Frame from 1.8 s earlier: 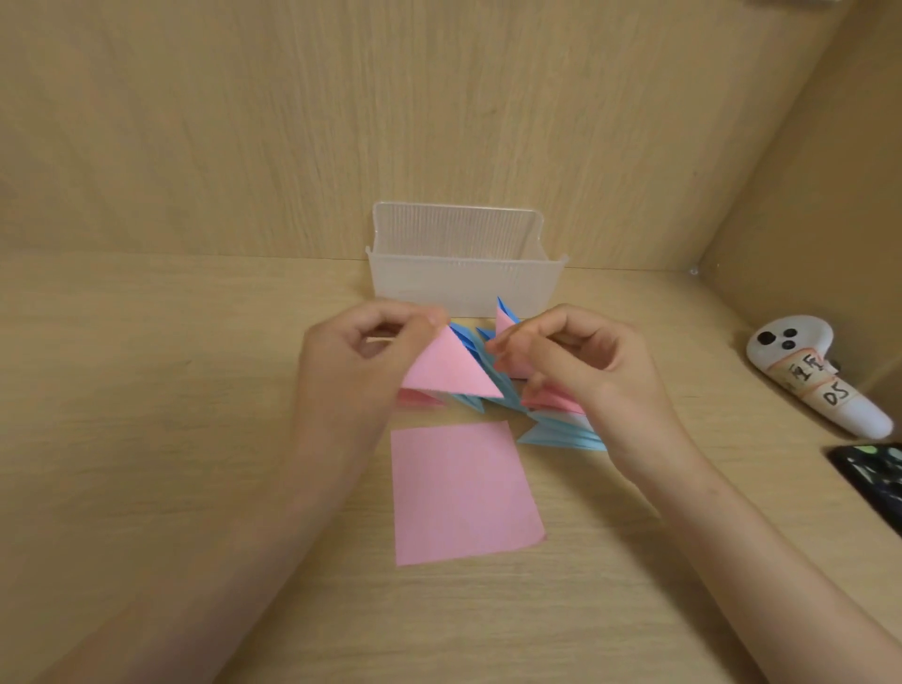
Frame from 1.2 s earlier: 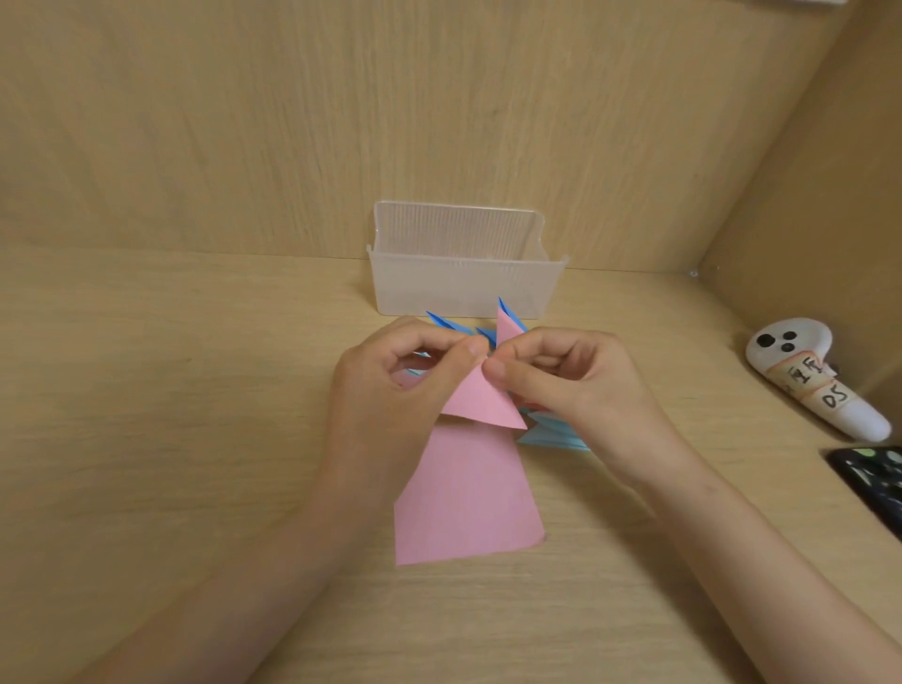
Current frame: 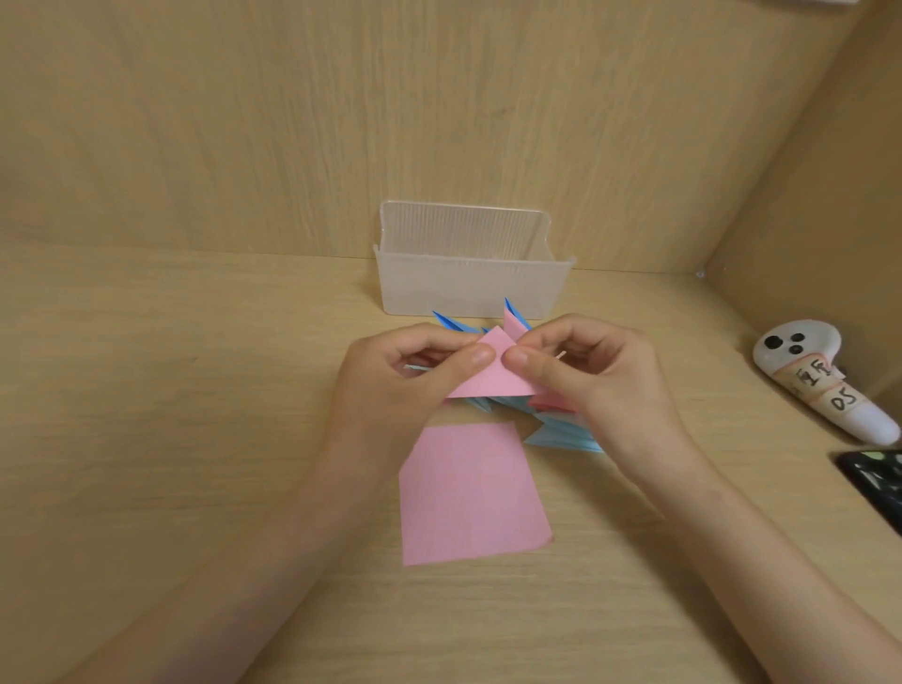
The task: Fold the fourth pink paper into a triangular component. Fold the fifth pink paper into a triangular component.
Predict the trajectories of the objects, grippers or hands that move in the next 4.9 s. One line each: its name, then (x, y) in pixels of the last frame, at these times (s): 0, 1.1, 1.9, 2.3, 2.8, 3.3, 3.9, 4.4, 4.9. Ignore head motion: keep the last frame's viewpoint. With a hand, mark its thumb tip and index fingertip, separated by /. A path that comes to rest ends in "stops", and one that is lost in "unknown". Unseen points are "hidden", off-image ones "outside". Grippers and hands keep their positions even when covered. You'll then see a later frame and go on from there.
folded pink paper triangle: (496, 371) (543, 315) (428, 331) (402, 359) hidden hidden hidden hidden hidden
pink square paper sheet: (471, 492) (471, 492) (471, 492) (471, 492) (471, 492) (461, 465) (469, 398) (461, 370) (482, 358)
left hand: (487, 351)/(491, 342) (460, 365)/(427, 379) (392, 317)/(409, 318) (387, 301)/(375, 307) (457, 354)/(454, 369) (471, 341)/(464, 365) (458, 335)/(447, 270) (428, 315)/(445, 317) (454, 332)/(473, 340)
right hand: (502, 355)/(513, 363) (568, 308)/(568, 315) (502, 356)/(497, 368) (446, 485)/(430, 423) (449, 482)/(431, 411) (455, 444)/(463, 424) (500, 365)/(504, 310) (473, 474)/(454, 356) (494, 361)/(502, 367)

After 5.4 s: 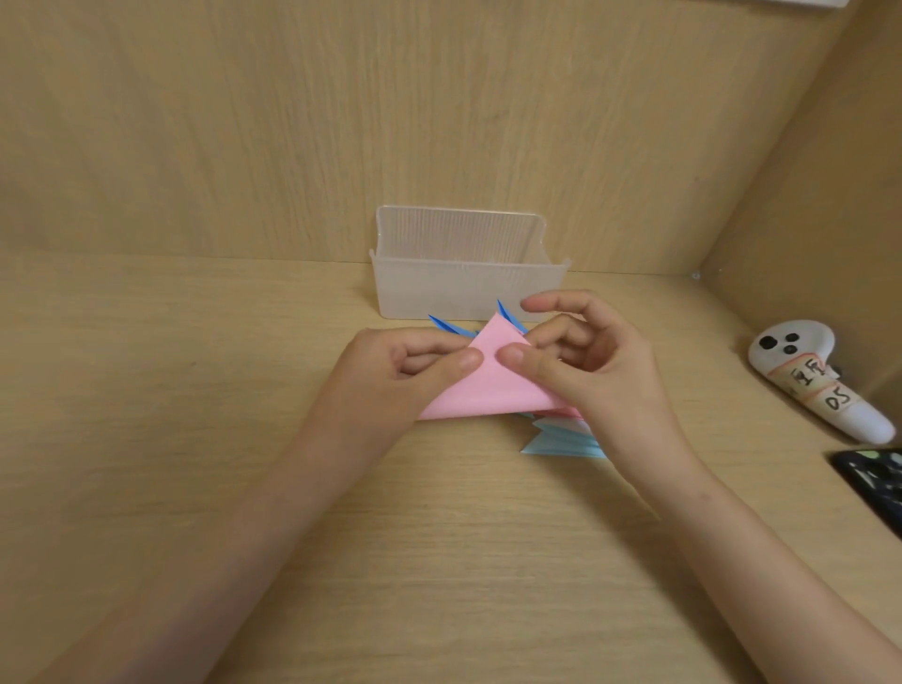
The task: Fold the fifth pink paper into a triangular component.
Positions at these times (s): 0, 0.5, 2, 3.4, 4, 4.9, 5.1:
pink square paper sheet: (493, 378) (496, 379) (494, 343) (483, 338) (459, 369) (429, 364) (414, 355)
left hand: (480, 356)/(494, 355) (475, 354)/(496, 356) (457, 320)/(466, 307) (441, 319)/(454, 312) (476, 346)/(463, 297) (455, 322)/(456, 338) (439, 306)/(437, 330)
right hand: (503, 353)/(517, 321) (509, 342)/(514, 359) (486, 370)/(491, 347) (508, 344)/(508, 369) (483, 376)/(485, 388) (469, 398)/(478, 410) (470, 402)/(478, 416)

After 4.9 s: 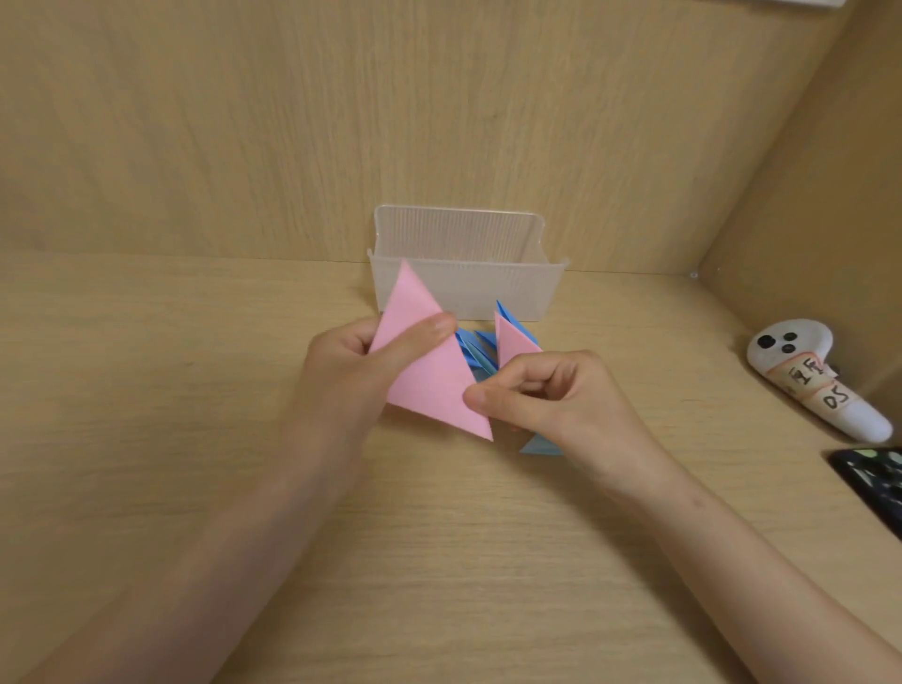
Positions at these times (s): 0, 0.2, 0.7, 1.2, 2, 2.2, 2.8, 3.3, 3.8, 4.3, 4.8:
pink square paper sheet: (427, 364) (412, 355) (401, 347) (452, 386) (445, 401) (448, 403) (461, 381) (465, 370) (479, 341) (477, 352) (471, 384)
left hand: (454, 322)/(455, 338) (437, 306)/(435, 330) (415, 295)/(413, 326) (478, 344)/(482, 360) (448, 317)/(453, 329) (438, 313)/(443, 322) (431, 307)/(446, 307) (453, 339)/(465, 334) (479, 354)/(490, 344) (448, 312)/(482, 328) (462, 344)/(466, 301)
right hand: (467, 398)/(477, 410) (469, 402)/(476, 416) (472, 401)/(473, 418) (480, 385)/(475, 385) (470, 394)/(477, 406) (471, 396)/(480, 409) (481, 379)/(495, 395) (499, 378)/(486, 351) (502, 366)/(505, 373) (501, 362)/(506, 339) (490, 368)/(495, 363)

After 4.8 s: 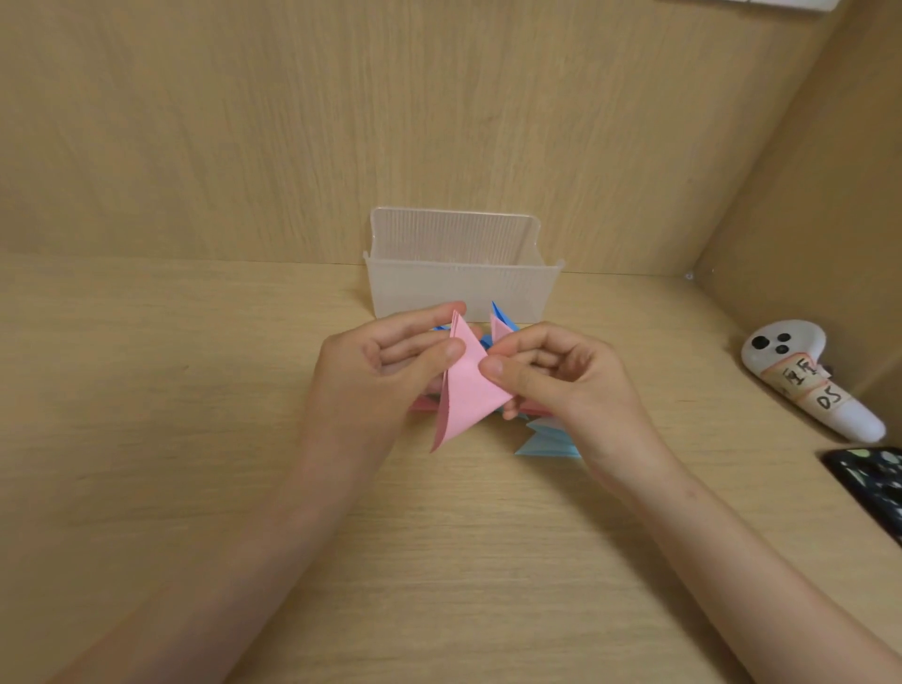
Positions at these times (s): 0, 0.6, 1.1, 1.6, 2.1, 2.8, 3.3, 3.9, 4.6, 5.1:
pink square paper sheet: (467, 386) (471, 393) (470, 397) (456, 373) (477, 366) (477, 360) (475, 365) (462, 384) (452, 385) (453, 383)
left hand: (458, 346)/(461, 304) (460, 346)/(473, 321) (468, 340)/(473, 324) (432, 315)/(439, 317) (431, 320)/(442, 322) (426, 314)/(436, 317) (445, 322)/(440, 309) (463, 343)/(476, 324) (463, 334)/(463, 340) (452, 325)/(455, 332)
right hand: (486, 370)/(491, 365) (483, 364)/(489, 379) (484, 365)/(485, 381) (483, 373)/(472, 373) (492, 352)/(483, 362) (496, 340)/(492, 347) (496, 354)/(498, 364) (480, 375)/(483, 380) (466, 382)/(468, 393) (471, 380)/(479, 398)

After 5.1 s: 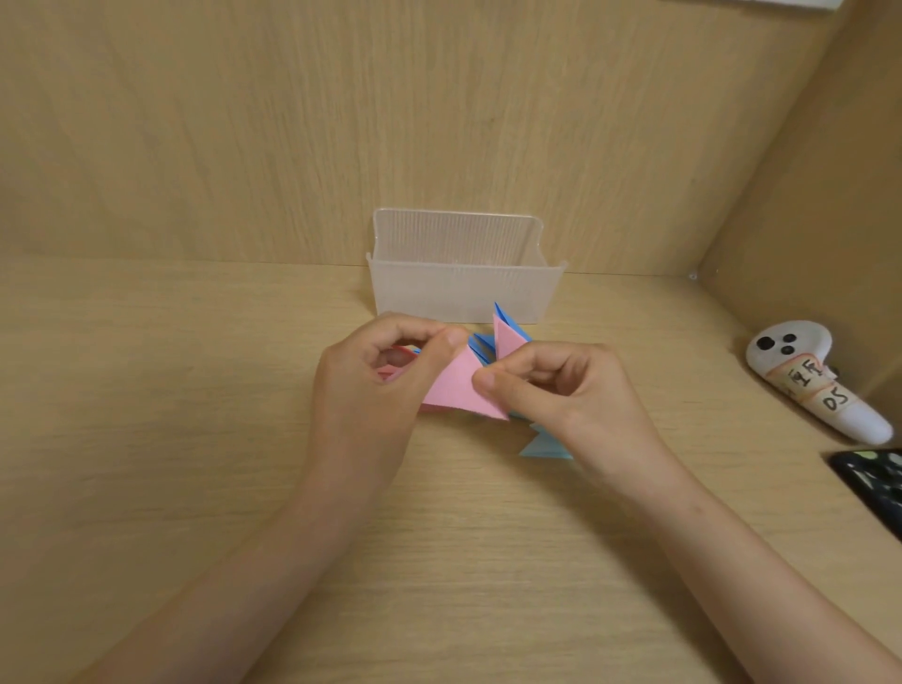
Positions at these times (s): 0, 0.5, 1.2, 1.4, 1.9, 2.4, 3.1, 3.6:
pink square paper sheet: (455, 385) (437, 367) (430, 356) (456, 377) (457, 383) (402, 336) (489, 372) (520, 331)
left hand: (455, 326)/(458, 334) (432, 310)/(436, 321) (415, 301)/(422, 309) (450, 318)/(455, 327) (455, 325)/(459, 333) (386, 278)/(393, 287) (465, 350)/(465, 348) (405, 307)/(398, 301)
right hand: (474, 382)/(482, 400) (477, 374)/(483, 404) (482, 371)/(493, 403) (503, 354)/(496, 364) (481, 375)/(487, 389) (489, 366)/(496, 384) (500, 350)/(509, 356) (544, 321)/(548, 325)

